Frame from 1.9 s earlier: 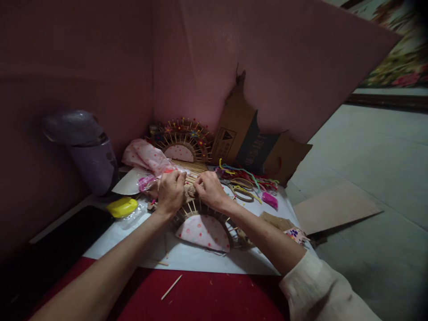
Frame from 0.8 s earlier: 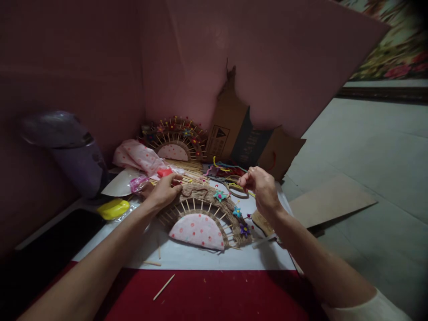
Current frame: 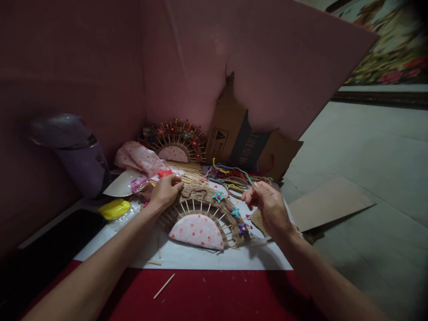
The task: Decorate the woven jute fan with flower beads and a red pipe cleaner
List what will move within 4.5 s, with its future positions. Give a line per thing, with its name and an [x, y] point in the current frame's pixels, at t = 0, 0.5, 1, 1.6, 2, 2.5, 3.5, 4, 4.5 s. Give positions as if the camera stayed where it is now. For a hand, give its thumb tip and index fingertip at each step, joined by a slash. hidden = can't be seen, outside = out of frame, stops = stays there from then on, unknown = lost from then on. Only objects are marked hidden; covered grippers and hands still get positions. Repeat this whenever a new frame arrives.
left hand: [183, 182]/[182, 183] [169, 176]/[173, 171] [177, 177]/[181, 176] [232, 240]/[247, 240] [236, 246]/[246, 231] [257, 284]/[249, 293] [230, 238]/[233, 248] [237, 256]/[233, 268] [239, 268]/[241, 285]
right hand: [254, 183]/[253, 196] [264, 194]/[260, 202] [264, 206]/[256, 212] [259, 209]/[260, 210] [273, 231]/[271, 236] [275, 244]/[266, 242] [287, 233]/[285, 234] [258, 250]/[252, 255] [259, 239]/[254, 251]

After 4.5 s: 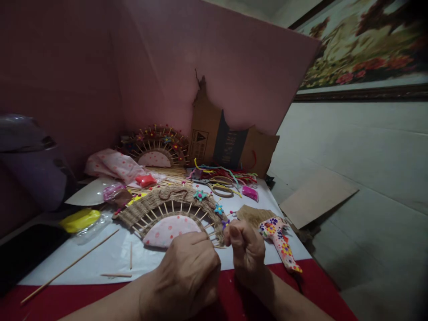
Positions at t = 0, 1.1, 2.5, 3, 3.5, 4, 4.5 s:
tiny red bead: hidden hidden hidden hidden [136, 167] [134, 166] [159, 189]
left hand: [211, 264]/[212, 282] [217, 295]/[214, 302] unknown
right hand: [234, 230]/[230, 244] [229, 207]/[234, 211] [227, 216]/[230, 229] [226, 219]/[229, 230] stops

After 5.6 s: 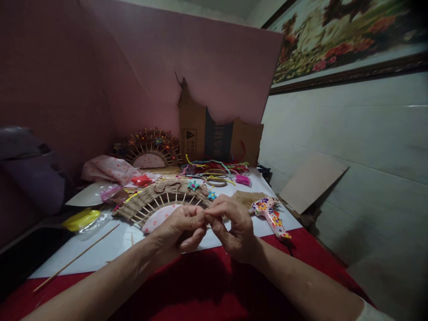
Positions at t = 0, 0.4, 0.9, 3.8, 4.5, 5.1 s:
left hand: [208, 216]/[202, 224] [209, 214]/[204, 225] [209, 208]/[202, 218] [243, 304]/outside [199, 218]/[205, 206] [200, 219]/[204, 209]
right hand: [212, 220]/[207, 221] [213, 213]/[210, 216] [205, 215]/[209, 216] [227, 191]/[222, 198] [209, 187]/[207, 189] [204, 189]/[202, 191]

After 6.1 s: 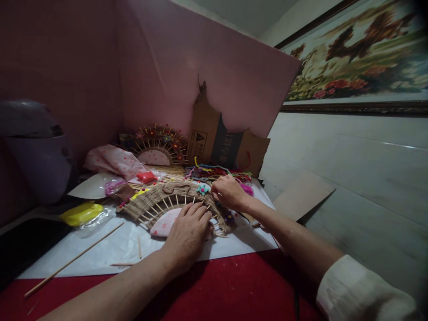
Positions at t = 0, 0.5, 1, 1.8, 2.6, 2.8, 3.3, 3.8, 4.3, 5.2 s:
right hand: [214, 192]/[214, 194] [214, 190]/[214, 190] [215, 190]/[215, 190] [215, 191]/[214, 192] [216, 190]/[214, 192] [217, 190]/[215, 191] [217, 187]/[216, 189] [231, 175]/[229, 176] [242, 176]/[241, 174] [220, 196]/[209, 196]

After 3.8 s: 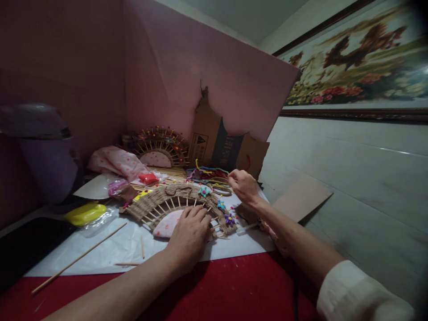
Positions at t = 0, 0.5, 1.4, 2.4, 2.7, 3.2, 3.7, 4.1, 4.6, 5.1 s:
right hand: [232, 178]/[230, 179] [242, 179]/[241, 177] [221, 198]/[210, 198] [218, 205]/[205, 202] [217, 203]/[204, 202] [215, 202]/[205, 201] [206, 199]/[206, 199] [209, 197]/[209, 198] [204, 198]/[205, 198] [214, 201]/[211, 199]

